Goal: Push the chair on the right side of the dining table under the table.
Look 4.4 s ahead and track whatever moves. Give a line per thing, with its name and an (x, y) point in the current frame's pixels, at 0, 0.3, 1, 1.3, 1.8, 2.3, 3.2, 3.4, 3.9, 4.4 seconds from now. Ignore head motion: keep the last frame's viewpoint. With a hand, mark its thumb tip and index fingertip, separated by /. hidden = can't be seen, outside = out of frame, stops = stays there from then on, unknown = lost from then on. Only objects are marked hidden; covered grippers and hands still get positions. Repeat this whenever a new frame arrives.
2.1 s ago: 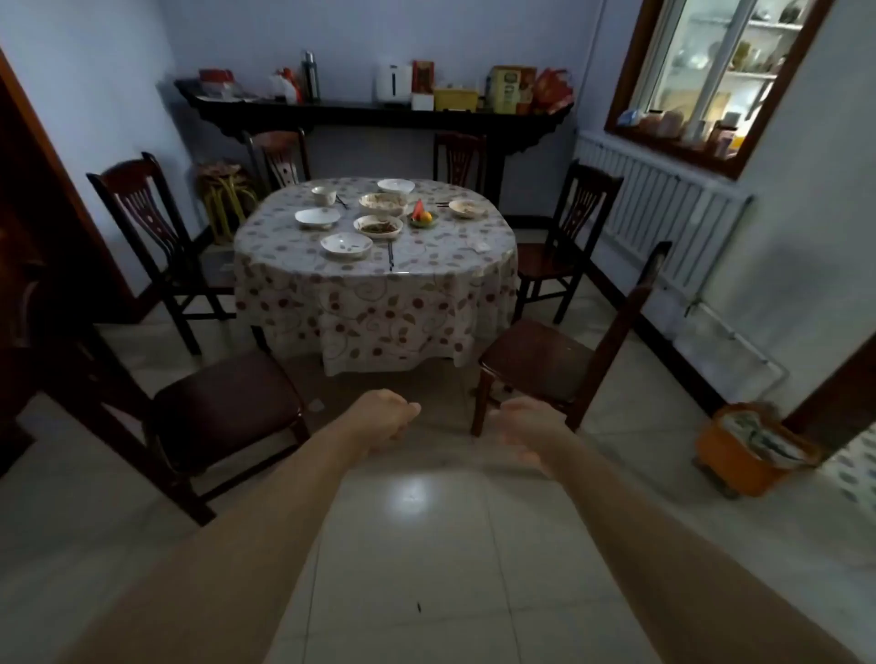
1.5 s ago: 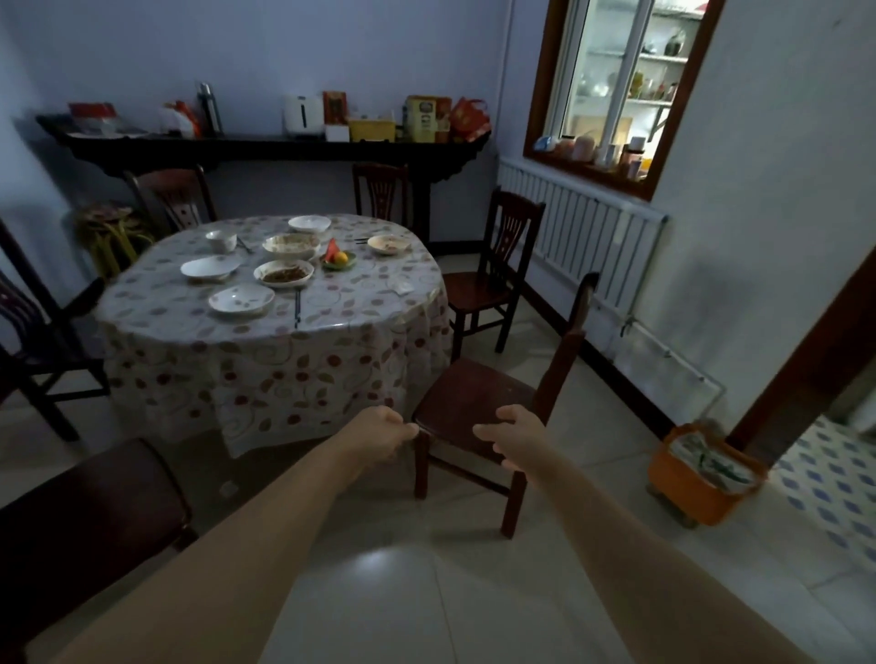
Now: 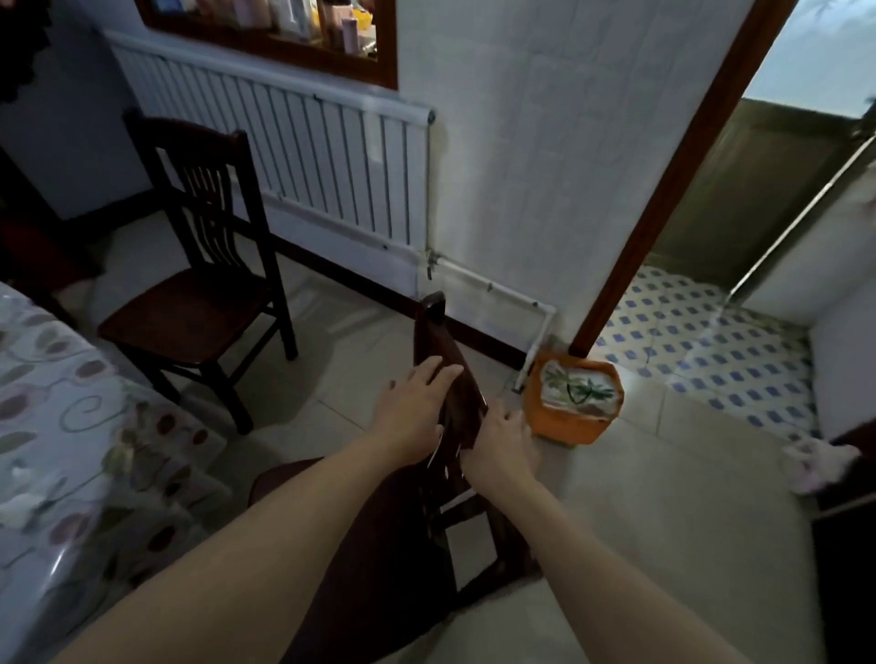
dark red wooden chair: (424, 507) (437, 511) (380, 448) (394, 408) (459, 328) (476, 287) (484, 267) (485, 269) (487, 269) (471, 263)
left hand: (440, 421)/(457, 357) (450, 392)/(478, 359) (370, 320)/(383, 306) (372, 283)/(383, 269) (441, 206)/(450, 202) (473, 170)/(475, 167) (491, 154)/(497, 151) (494, 153)/(502, 149) (495, 159)/(506, 143) (448, 164)/(448, 141)
right hand: (466, 448)/(488, 411) (473, 421)/(489, 412) (382, 347)/(398, 331) (395, 302)/(404, 288) (472, 221)/(474, 210) (499, 179)/(501, 175) (518, 159)/(515, 157) (520, 162)/(520, 158) (519, 170)/(521, 155) (482, 173)/(483, 158)

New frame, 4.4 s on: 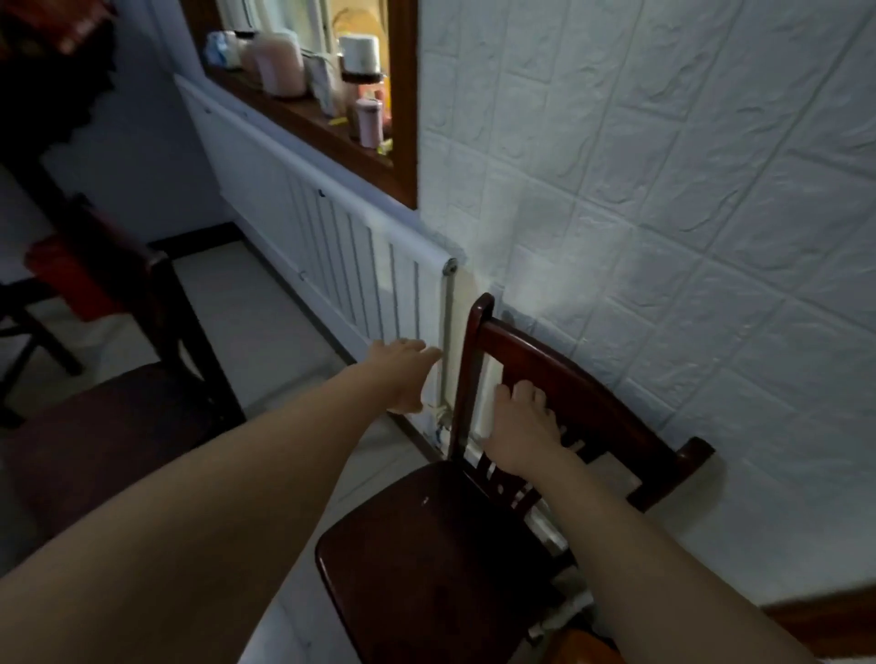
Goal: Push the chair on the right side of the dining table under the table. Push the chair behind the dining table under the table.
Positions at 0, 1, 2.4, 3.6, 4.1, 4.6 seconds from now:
dark red wooden chair: (144, 390) (144, 390) (134, 337) (233, 300) (310, 292) (312, 284)
left hand: (418, 403)/(439, 347) outside (92, 245)/(125, 213) (238, 208)/(248, 206) (323, 206)/(333, 206) (328, 207)/(343, 199)
right hand: (482, 434)/(497, 392) outside (125, 267)/(143, 240) (245, 235)/(258, 221) (335, 237)/(345, 223) (339, 238)/(352, 211)

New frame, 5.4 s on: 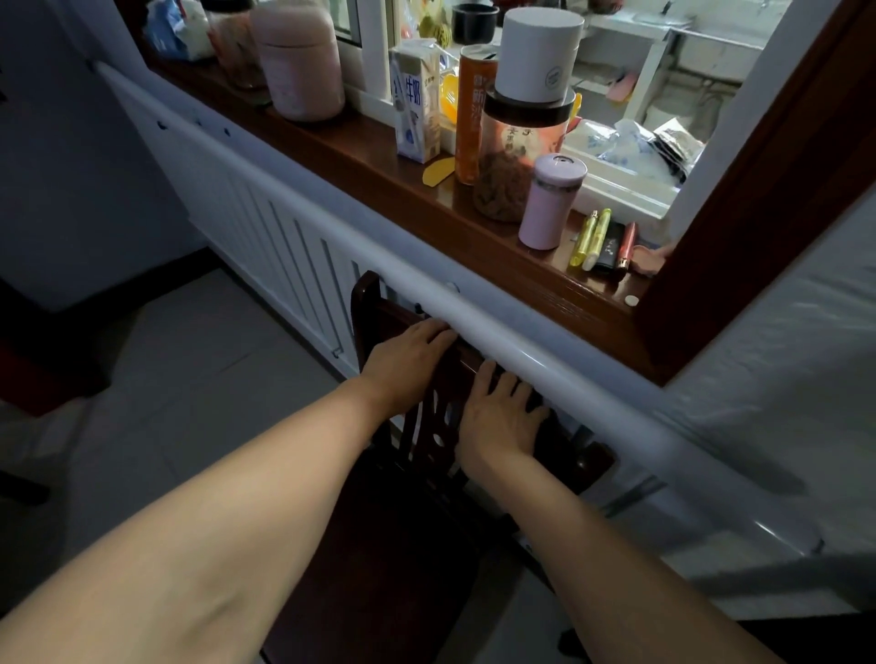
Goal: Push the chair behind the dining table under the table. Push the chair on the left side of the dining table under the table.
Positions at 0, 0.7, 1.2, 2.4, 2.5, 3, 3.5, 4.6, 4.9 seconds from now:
dark red wooden chair: (418, 486) (424, 497) (374, 523) hidden hidden hidden hidden hidden hidden
left hand: (430, 361)/(459, 315) (431, 377)/(459, 329) (324, 426)/(355, 354) outside outside outside outside outside outside
right hand: (463, 431)/(496, 356) (449, 460)/(497, 371) (371, 460)/(390, 371) outside outside outside outside outside outside

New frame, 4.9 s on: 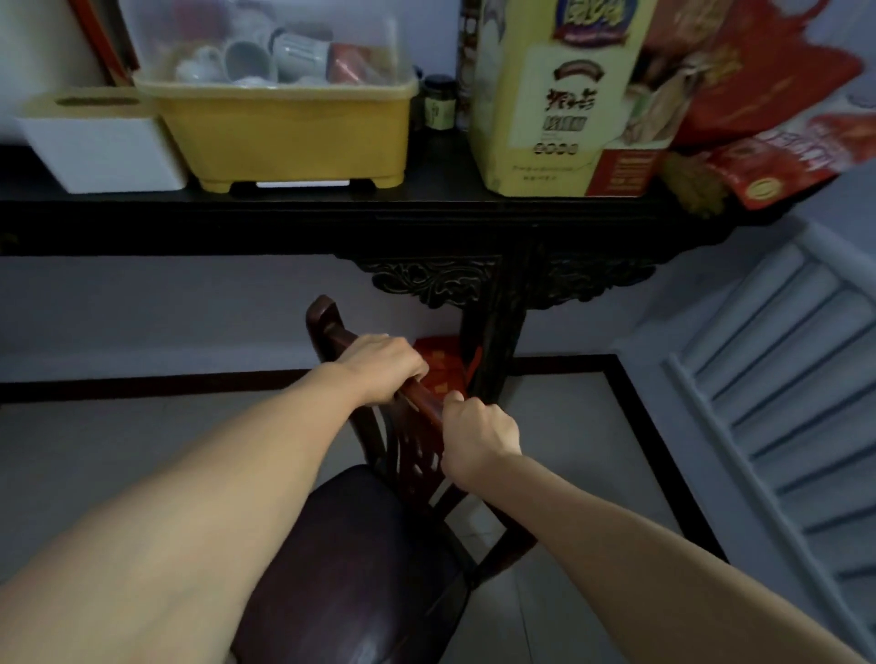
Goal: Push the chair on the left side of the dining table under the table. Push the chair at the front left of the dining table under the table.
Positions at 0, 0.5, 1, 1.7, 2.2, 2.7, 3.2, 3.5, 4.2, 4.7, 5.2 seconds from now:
dark red wooden chair: (404, 500) (552, 507) (708, 537) (781, 564) (781, 560) (762, 561) (762, 561) (762, 561) hidden hidden hidden
left hand: (388, 372)/(406, 379) (657, 399)/(674, 413) outside outside outside outside (745, 474)/(722, 402) (560, 519)/(521, 442) outside (55, 636)/outside outside
right hand: (455, 442)/(456, 403) (727, 506)/(724, 471) outside outside outside outside (799, 514)/(789, 439) (634, 549)/(604, 456) outside/(199, 580) (161, 553)/(69, 506) (6, 500)/outside

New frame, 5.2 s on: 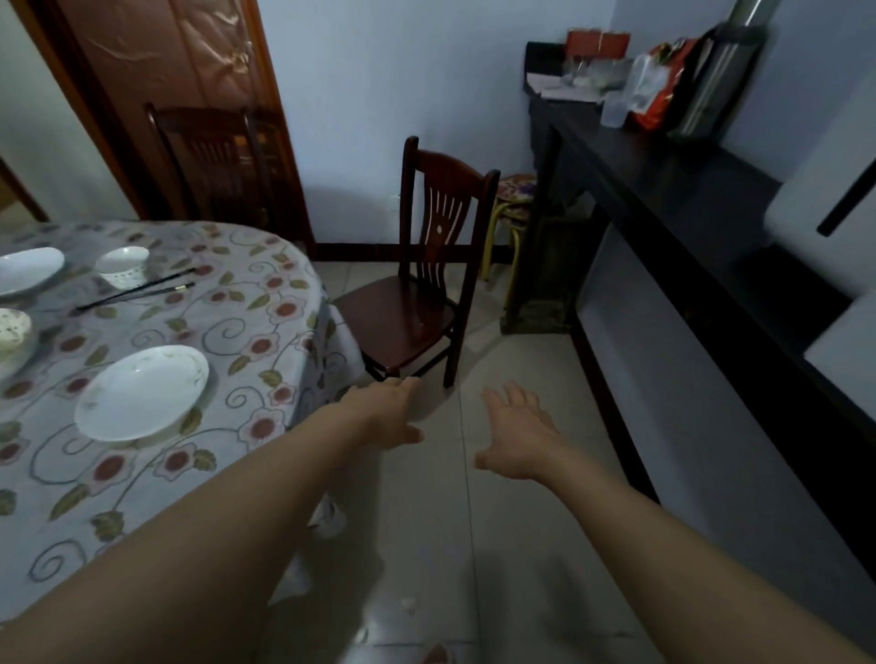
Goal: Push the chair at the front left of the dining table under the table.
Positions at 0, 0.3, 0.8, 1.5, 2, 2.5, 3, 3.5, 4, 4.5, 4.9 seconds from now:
dark red wooden chair: (418, 285) (418, 285) (418, 285) (418, 285) (432, 282) (419, 272) (410, 232) (434, 195) (444, 172) stops
left hand: (422, 432)/(419, 373) (435, 333)/(428, 292) (436, 243)/(426, 212) (440, 176)/(440, 150) (442, 171)/(449, 155) (428, 159)/(434, 155) (399, 130)/(402, 123) (426, 102)/(426, 98) (435, 90)/(436, 87) stops
right hand: (469, 456)/(483, 378) (476, 351)/(485, 293) (465, 249)/(466, 213) (464, 178)/(463, 149) (457, 173)/(462, 166) (439, 161)/(444, 158) (419, 129)/(419, 122) (445, 105)/(442, 96) (453, 87)/(449, 84) (460, 98)/(458, 91) (458, 100)/(456, 97)

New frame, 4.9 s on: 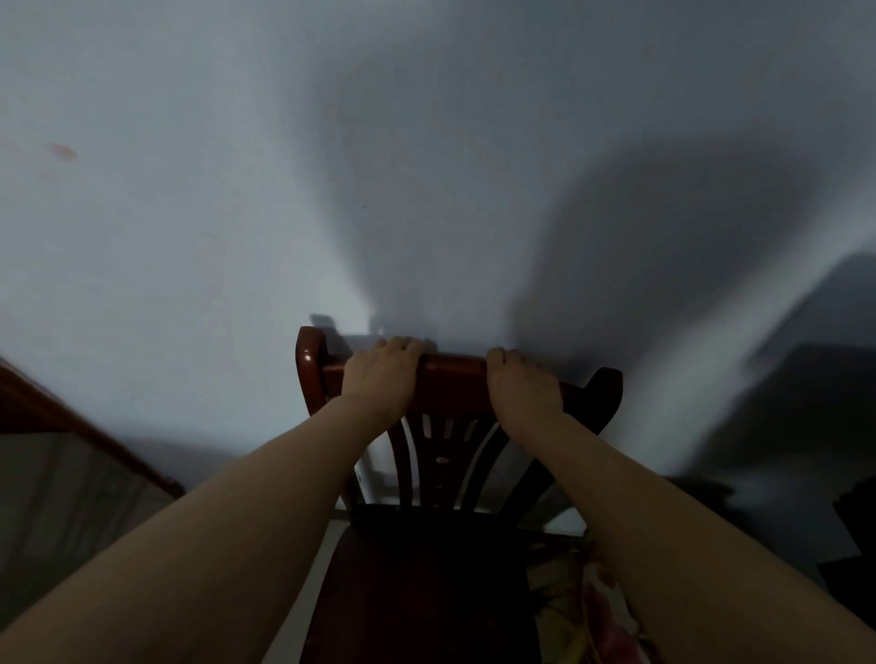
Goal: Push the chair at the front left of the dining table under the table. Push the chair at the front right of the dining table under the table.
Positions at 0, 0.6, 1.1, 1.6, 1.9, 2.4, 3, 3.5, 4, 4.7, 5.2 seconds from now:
dark red wooden chair: (438, 513) (447, 514) (445, 519) (429, 530) stops
left hand: (414, 359)/(426, 335) (432, 359)/(445, 335) (430, 367)/(444, 344) (416, 413)/(415, 356) (333, 439)/(327, 370) outside outside outside outside outside outside
right hand: (501, 384)/(496, 360) (514, 402)/(521, 369) (509, 448)/(519, 392) (469, 453)/(468, 360) (401, 465)/(383, 370) (118, 567)/(65, 448) outside outside outside outside outside

